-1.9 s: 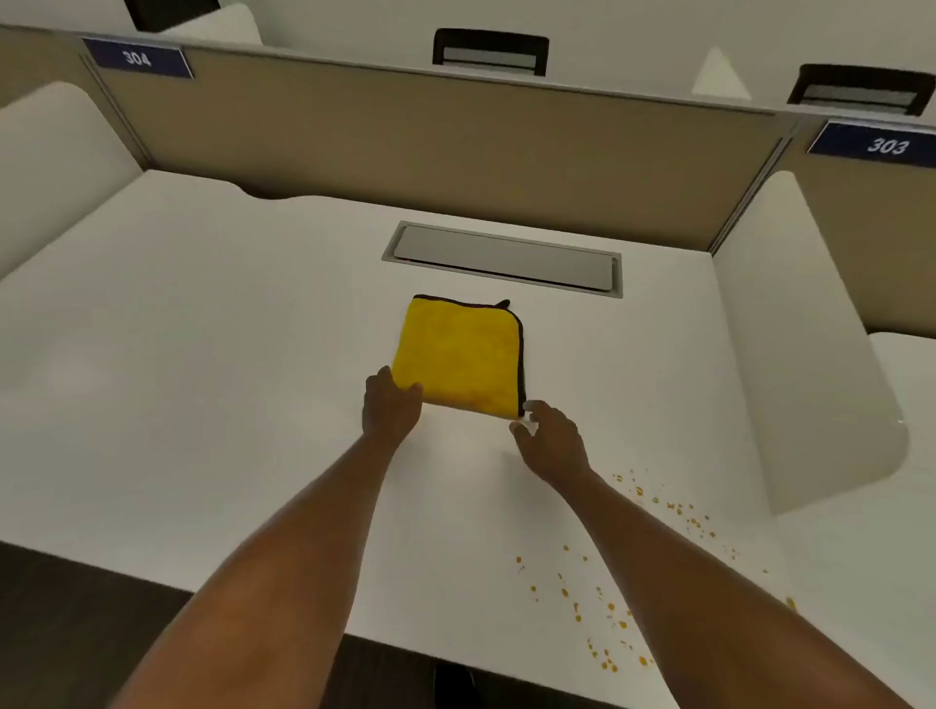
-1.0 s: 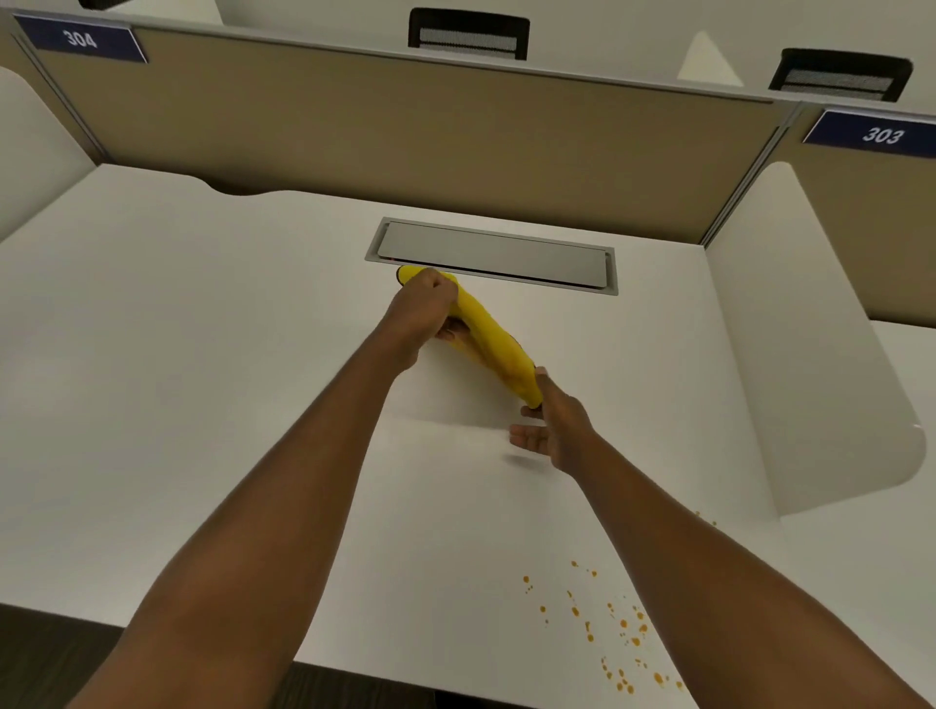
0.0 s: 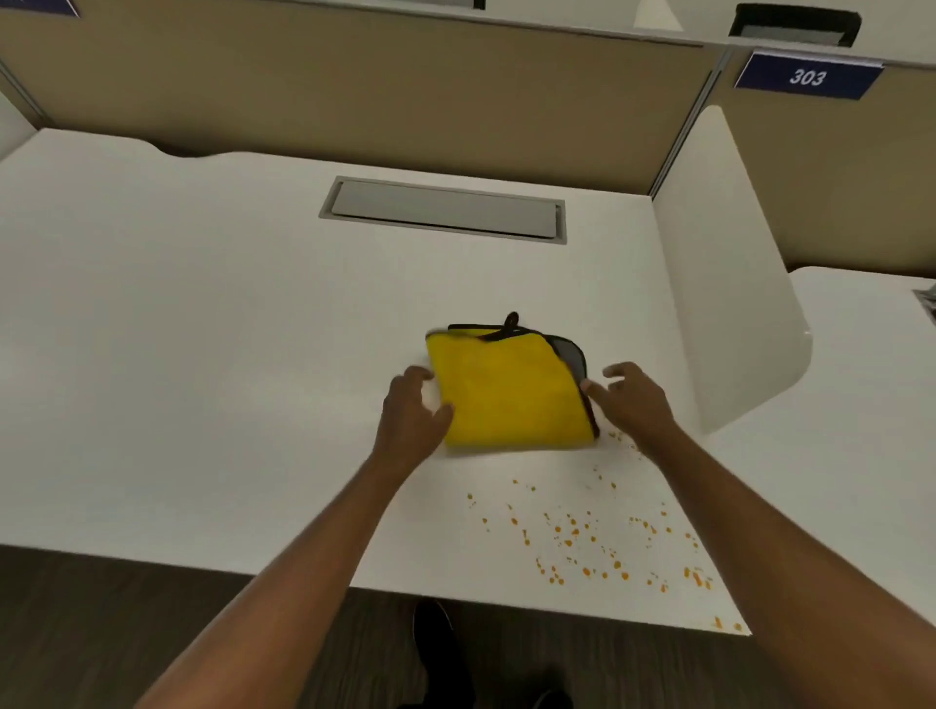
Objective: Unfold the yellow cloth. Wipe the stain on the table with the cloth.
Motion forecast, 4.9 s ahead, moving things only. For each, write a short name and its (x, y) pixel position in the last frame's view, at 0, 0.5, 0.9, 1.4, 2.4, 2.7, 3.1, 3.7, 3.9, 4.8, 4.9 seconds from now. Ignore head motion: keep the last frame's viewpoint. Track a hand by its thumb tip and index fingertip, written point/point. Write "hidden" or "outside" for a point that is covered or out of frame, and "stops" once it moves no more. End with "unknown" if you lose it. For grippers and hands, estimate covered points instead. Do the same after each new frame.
yellow cloth with dark trim: (512, 389) (509, 393) (575, 345) (540, 456) (596, 362) (540, 508) (605, 371) (607, 343) (528, 394) (585, 531) (636, 491)
left hand: (449, 409)/(428, 383) (412, 457)/(398, 432) (412, 454)/(396, 429) (404, 455)/(393, 429) stops
right hand: (584, 385)/(605, 372) (439, 420)/(463, 362) (518, 345)/(538, 314) (508, 471)/(498, 436) (543, 363)/(549, 338) (501, 556)/(477, 511) (553, 363)/(562, 339) (575, 330)/(583, 312) (475, 398)/(470, 361) (542, 546)/(527, 499) (583, 504)/(568, 464)

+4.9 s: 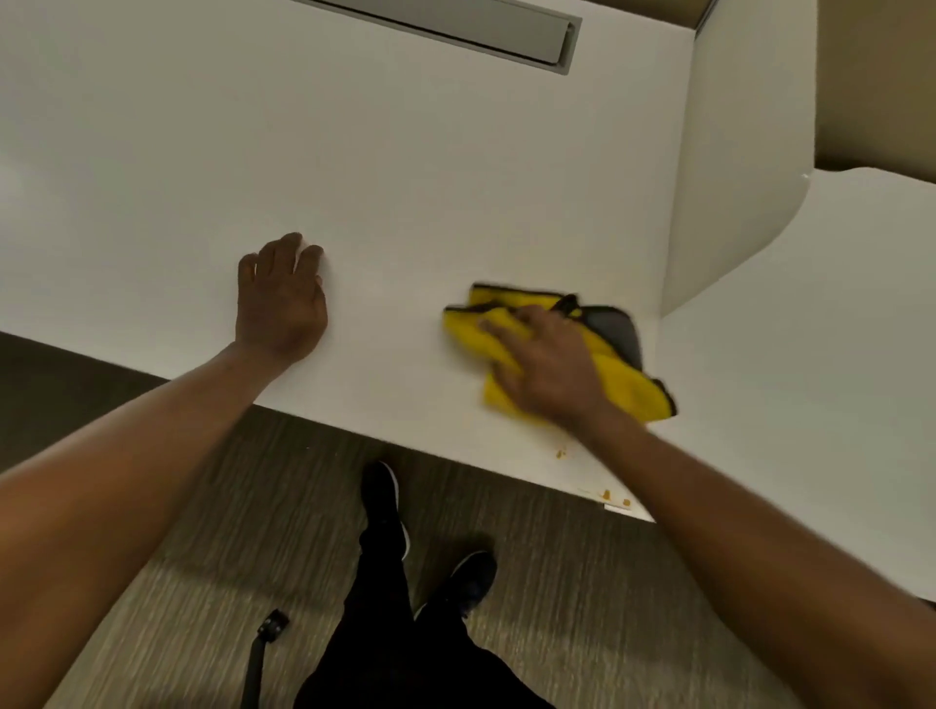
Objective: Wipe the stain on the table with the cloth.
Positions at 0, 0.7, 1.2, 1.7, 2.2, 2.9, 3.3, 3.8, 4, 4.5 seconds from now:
yellow cloth with dark trim: (559, 355) (617, 314) (585, 289) (489, 342) (500, 285) (497, 363) (605, 310) (671, 398) (623, 417) (666, 369)
left hand: (304, 283)/(306, 254) (361, 314)/(348, 287) stops
right hand: (498, 361)/(493, 318) (553, 296)/(563, 259) (523, 283)/(527, 245) (440, 354)/(431, 310) (444, 279)/(454, 244) (445, 377)/(441, 333) (549, 293)/(562, 260) (619, 378)/(625, 336) (574, 388)/(593, 355) (634, 338)/(645, 316)

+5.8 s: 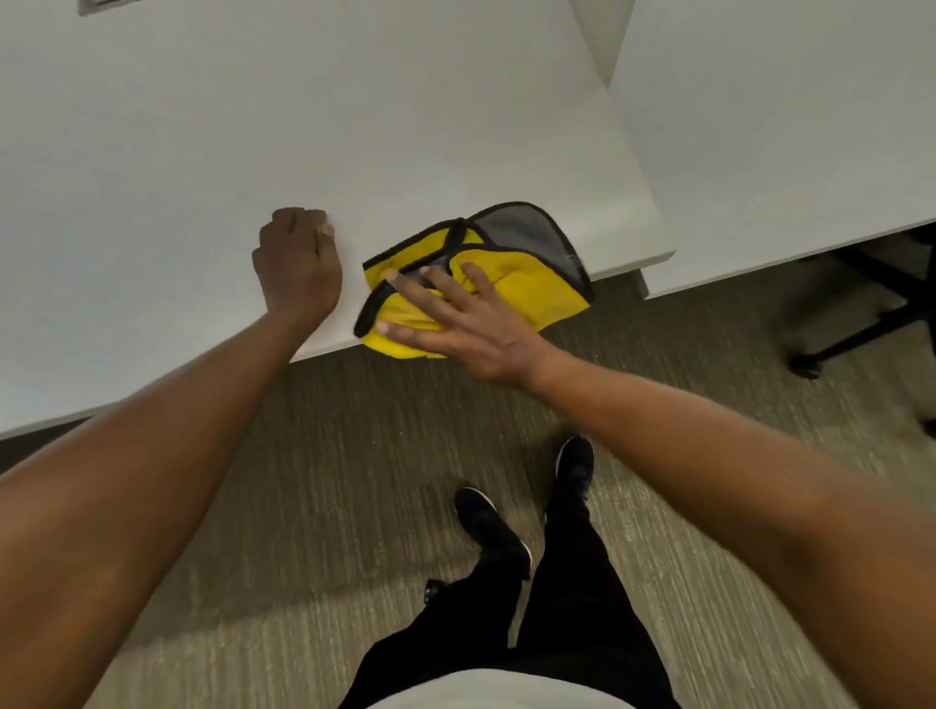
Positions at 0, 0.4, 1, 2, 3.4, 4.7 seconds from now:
yellow cloth with dark trim: (475, 281) (586, 253) (516, 264) (569, 251) (679, 225) (612, 163)
left hand: (317, 232)/(316, 224) (330, 244)/(320, 229) (325, 241)/(319, 236) (283, 257)/(279, 248) (517, 230)/(489, 206) (565, 210)/(535, 193)
right hand: (456, 333)/(392, 317) (553, 317)/(510, 305) (488, 328)/(455, 323) (521, 321)/(494, 315) (661, 287)/(628, 282) (610, 93)/(590, 80)

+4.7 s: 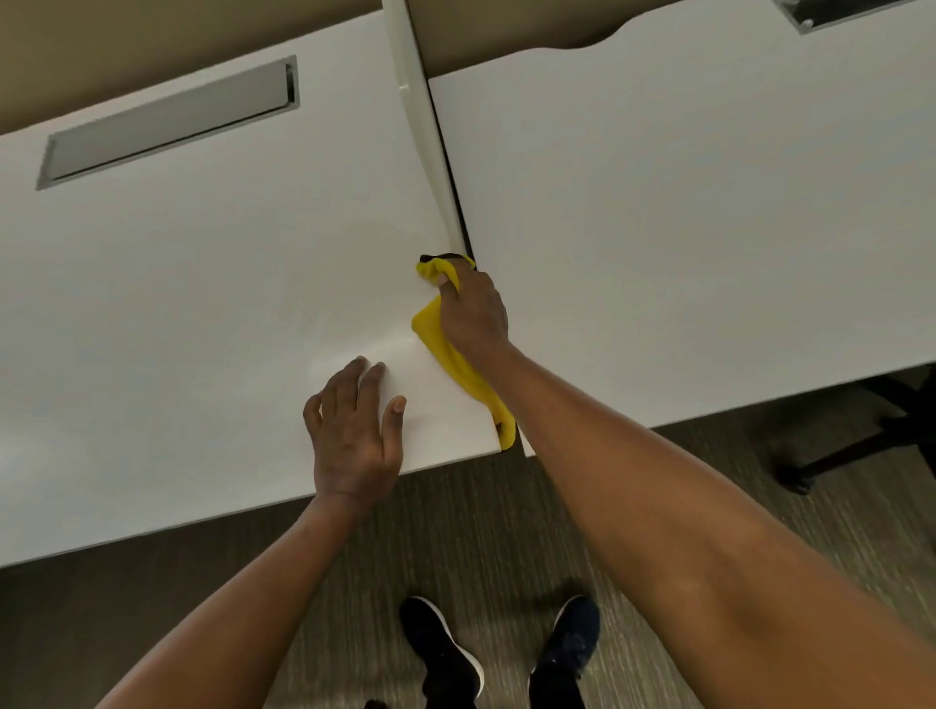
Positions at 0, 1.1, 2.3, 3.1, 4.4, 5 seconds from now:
yellow cloth with dark trim: (459, 339) (477, 399) (283, 382) (297, 362) (336, 411) (209, 313)
left hand: (390, 400)/(374, 373) (392, 400)/(371, 370) (168, 430)/(169, 408) (164, 430)/(157, 410) (60, 468)/(64, 449) (59, 464)/(65, 445)
right hand: (447, 278)/(433, 262) (458, 386)/(452, 345) (230, 423)/(201, 400) (242, 390)/(214, 360) (274, 411)/(254, 376) (146, 330)/(140, 298)

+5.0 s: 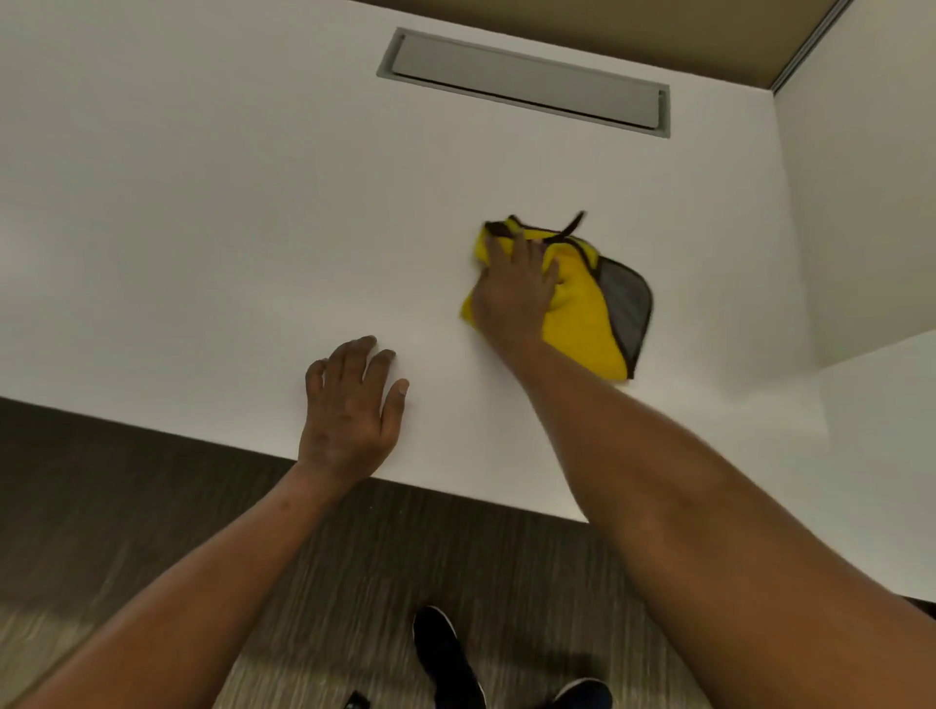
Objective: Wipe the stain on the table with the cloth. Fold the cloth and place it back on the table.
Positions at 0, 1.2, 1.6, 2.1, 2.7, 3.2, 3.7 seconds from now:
yellow cloth with dark trim: (560, 298) outside outside (906, 619) (655, 396) (526, 197) (507, 219)
left hand: (394, 384)/(381, 360) (884, 708)/(806, 642) outside/(911, 598) outside/(927, 556) (603, 355)/(565, 318) (468, 162)/(465, 135) (504, 241)/(479, 192)
right hand: (492, 284)/(489, 248) (838, 630)/(808, 577) outside/(891, 638) outside/(854, 575) (745, 385)/(721, 364) (596, 193)/(610, 200) (504, 260)/(539, 223)

